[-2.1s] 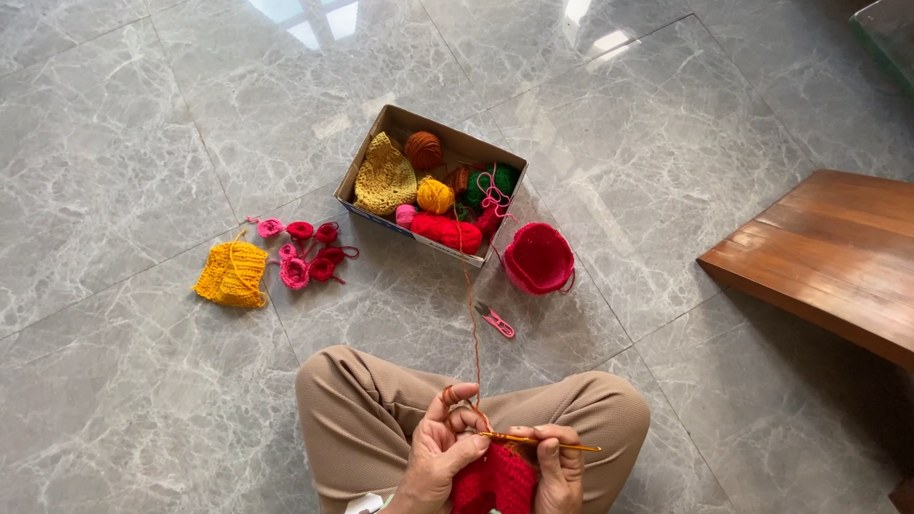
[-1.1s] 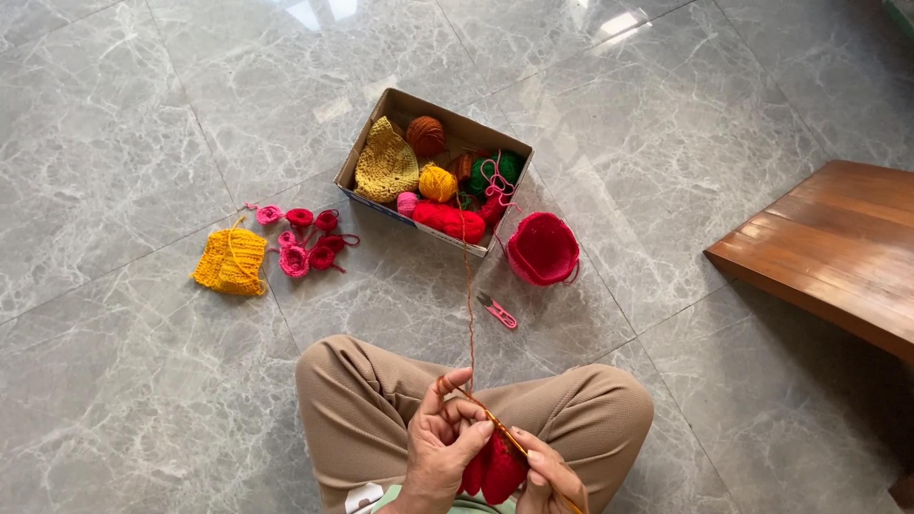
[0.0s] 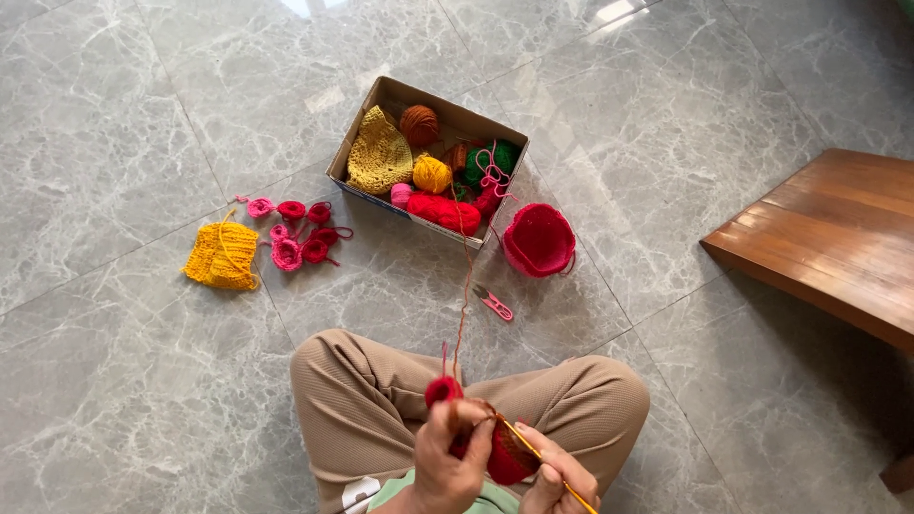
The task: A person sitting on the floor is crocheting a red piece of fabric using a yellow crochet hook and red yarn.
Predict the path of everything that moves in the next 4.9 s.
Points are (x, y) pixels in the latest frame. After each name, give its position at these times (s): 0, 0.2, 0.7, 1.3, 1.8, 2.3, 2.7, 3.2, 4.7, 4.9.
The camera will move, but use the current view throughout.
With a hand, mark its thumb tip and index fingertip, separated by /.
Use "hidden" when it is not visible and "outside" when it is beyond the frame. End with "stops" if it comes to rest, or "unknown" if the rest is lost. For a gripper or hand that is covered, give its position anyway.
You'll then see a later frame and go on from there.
yellow crochet hook: (543, 461) (528, 453) (544, 462) (552, 466) (558, 444) (568, 463) (577, 480) (539, 468) (551, 443) (541, 443)
red crocheted fabric piece: (500, 450) (497, 459) (502, 461) (509, 458) (505, 468) (507, 477) (508, 475) (502, 473) (529, 484) (523, 486)
left hand: (493, 429)/(478, 419) (493, 434)/(480, 416) (487, 432)/(479, 383) (489, 431)/(494, 415) (488, 428)/(474, 412) (489, 441)/(477, 427) (489, 458)/(479, 459) (495, 456)/(481, 451) (433, 426)/(475, 430) (505, 509)/(476, 357)
right hand: (554, 474)/(551, 457) (534, 481)/(534, 461) (563, 489)/(553, 466) (559, 482)/(548, 466) (575, 458)/(559, 441) (581, 475)/(564, 455) (574, 482)/(566, 464) (528, 472)/(525, 455) (572, 436)/(553, 432) (566, 439)/(546, 433)

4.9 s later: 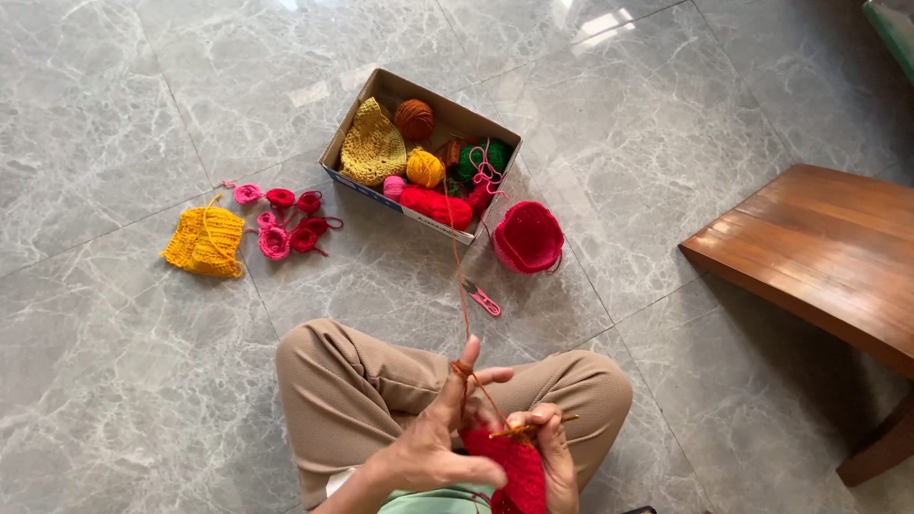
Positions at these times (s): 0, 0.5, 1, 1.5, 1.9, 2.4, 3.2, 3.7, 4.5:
yellow crochet hook: (533, 427) (548, 431) (555, 439) (552, 463) (517, 460) (566, 463) (524, 453) (550, 438) (539, 464)
red crocheted fabric piece: (514, 468) (488, 469) (484, 470) (482, 463) (472, 475) (466, 457) (473, 465) (461, 460) (471, 469)
left hand: (501, 485)/(477, 340) (474, 462)/(486, 363) (471, 458)/(484, 368) (466, 451)/(484, 375) (489, 456)/(493, 378) (473, 444)/(486, 390) (488, 450)/(489, 377) (475, 449)/(458, 429) (482, 444)/(457, 345)
right hand: (557, 424)/(538, 418) (567, 430)/(548, 428) (568, 438)/(552, 437) (546, 462)/(537, 452) (503, 470)/(508, 456) (582, 472)/(562, 457) (518, 466)/(514, 445) (568, 440)/(546, 433) (547, 480)/(533, 458)

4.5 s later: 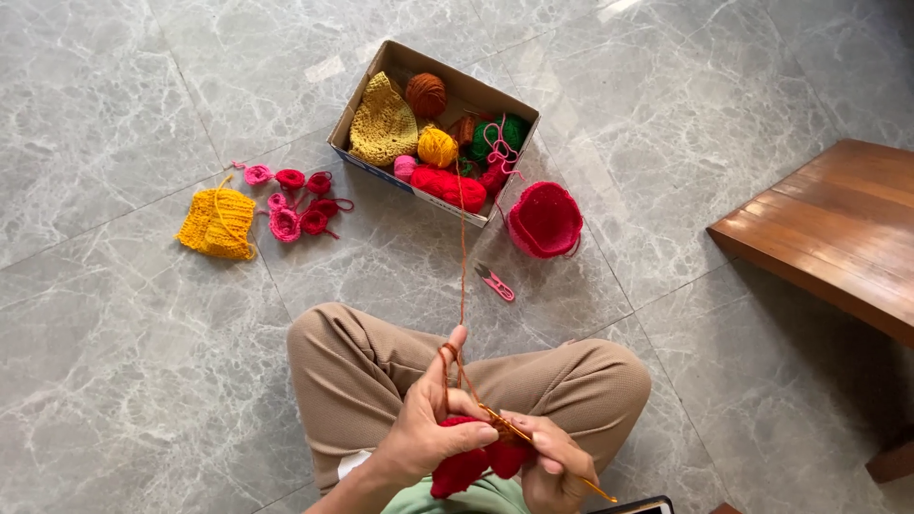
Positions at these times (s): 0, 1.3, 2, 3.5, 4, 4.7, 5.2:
yellow crochet hook: (548, 454) (553, 460) (541, 435) (558, 473) (535, 433) (553, 445) (516, 442)
red crocheted fabric piece: (478, 458) (469, 465) (494, 452) (480, 454) (496, 457) (506, 462) (476, 454)
left hand: (489, 434)/(463, 331) (481, 448)/(479, 338) (505, 448)/(497, 355) (474, 439)/(483, 387) (498, 443)/(500, 379) (514, 450)/(462, 322) (490, 437)/(465, 337)
right hand: (556, 471)/(542, 448) (559, 478)/(542, 454) (544, 443)/(530, 426) (573, 490)/(554, 461) (534, 439)/(520, 425) (564, 461)/(549, 441) (502, 447)/(508, 438)

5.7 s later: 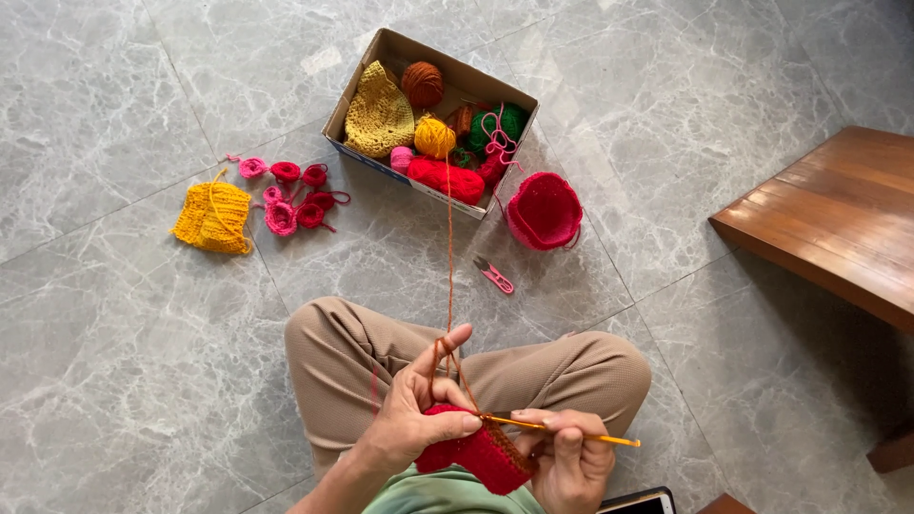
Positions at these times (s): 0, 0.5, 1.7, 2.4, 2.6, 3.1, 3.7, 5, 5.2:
yellow crochet hook: (560, 430) (522, 438) (517, 446) (563, 443) (546, 432) (544, 471) (587, 452) (533, 409) (542, 411)
red crocheted fabric piece: (478, 451) (481, 454) (480, 432) (454, 458) (471, 450) (503, 470) (532, 479) (490, 468) (489, 465)
left hand: (471, 427)/(467, 329) (496, 439)/(472, 343) (498, 440)/(478, 355) (460, 441)/(477, 413) (498, 446)/(503, 411) (486, 406)/(492, 393) (492, 396)/(499, 395) (478, 457)/(470, 346) (472, 453)/(468, 348)
right hand: (573, 436)/(555, 427) (512, 444)/(513, 434) (502, 434)/(505, 430) (584, 452)/(560, 437) (566, 436)/(540, 428) (557, 467)/(538, 470) (614, 444)/(588, 444) (554, 399)/(534, 405) (559, 404)/(541, 411)

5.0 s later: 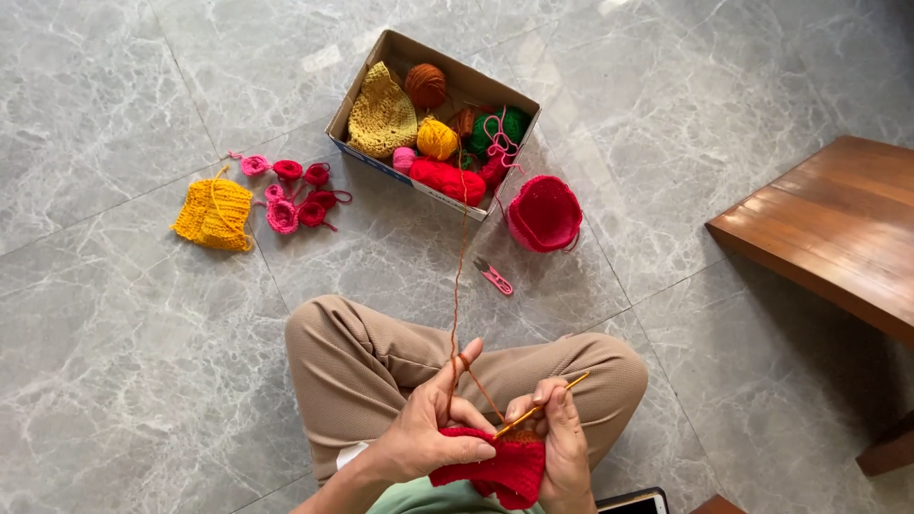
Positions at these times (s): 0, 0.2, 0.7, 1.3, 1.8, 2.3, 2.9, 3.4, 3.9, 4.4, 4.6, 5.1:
yellow crochet hook: (540, 407) (550, 409) (509, 445) (535, 432) (492, 422) (558, 443) (504, 436) (547, 444) (544, 419) (543, 414) (527, 423) (534, 432)
red crocheted fabric piece: (497, 464) (496, 461) (467, 444) (482, 444) (460, 418) (479, 443) (470, 431) (452, 444) (455, 446) (484, 452) (494, 467) (504, 465)
left hand: (486, 453)/(479, 343) (481, 449)/(477, 344) (489, 429)/(475, 345) (475, 430)/(481, 354) (475, 415)/(472, 361) (468, 424)/(477, 363) (487, 421)/(473, 348) (465, 432)/(488, 371) (463, 441)/(471, 402) (483, 428)/(490, 405) (464, 385)/(470, 358) (474, 377)/(490, 339)
right hand: (561, 397)/(541, 403) (567, 402)/(548, 408) (498, 443)/(500, 439) (544, 440)/(525, 423) (483, 423)/(486, 411) (569, 451)/(553, 435) (494, 426)/(495, 418) (549, 454)/(538, 433) (566, 417)/(544, 415) (560, 412)/(537, 410) (544, 413)/(524, 420) (560, 421)/(536, 427)

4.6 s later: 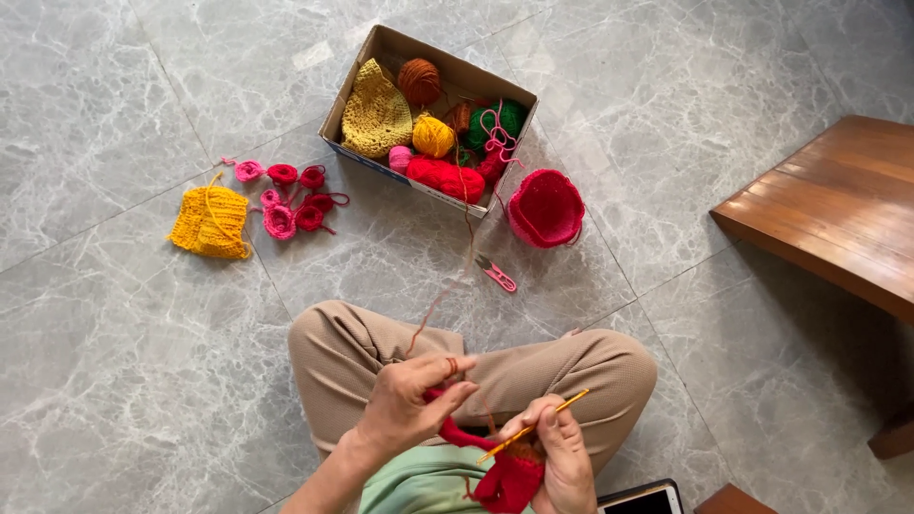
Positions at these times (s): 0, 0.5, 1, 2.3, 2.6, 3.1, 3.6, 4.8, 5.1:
yellow crochet hook: (536, 424) (543, 433) (544, 418) (553, 414) (541, 402) (530, 417) (543, 412) (545, 408) (507, 439)
red crocheted fabric piece: (504, 470) (514, 469) (503, 474) (477, 450) (493, 441) (494, 434) (501, 435) (490, 447) (470, 417)
left hand: (470, 389)/(475, 362) (480, 381)/(495, 343) (509, 452)/(484, 340) (468, 451)/(505, 375) (494, 429)/(501, 354) (492, 406)/(472, 329) (512, 433)/(500, 339) (470, 434)/(487, 393) (481, 417)/(474, 350)
right hand: (552, 413)/(532, 421) (569, 422)/(544, 428) (569, 418)/(542, 409) (579, 414)/(555, 412) (558, 402)/(539, 400) (521, 418)/(512, 406) (544, 414)/(525, 408) (559, 408)/(536, 407) (493, 437)/(498, 430)

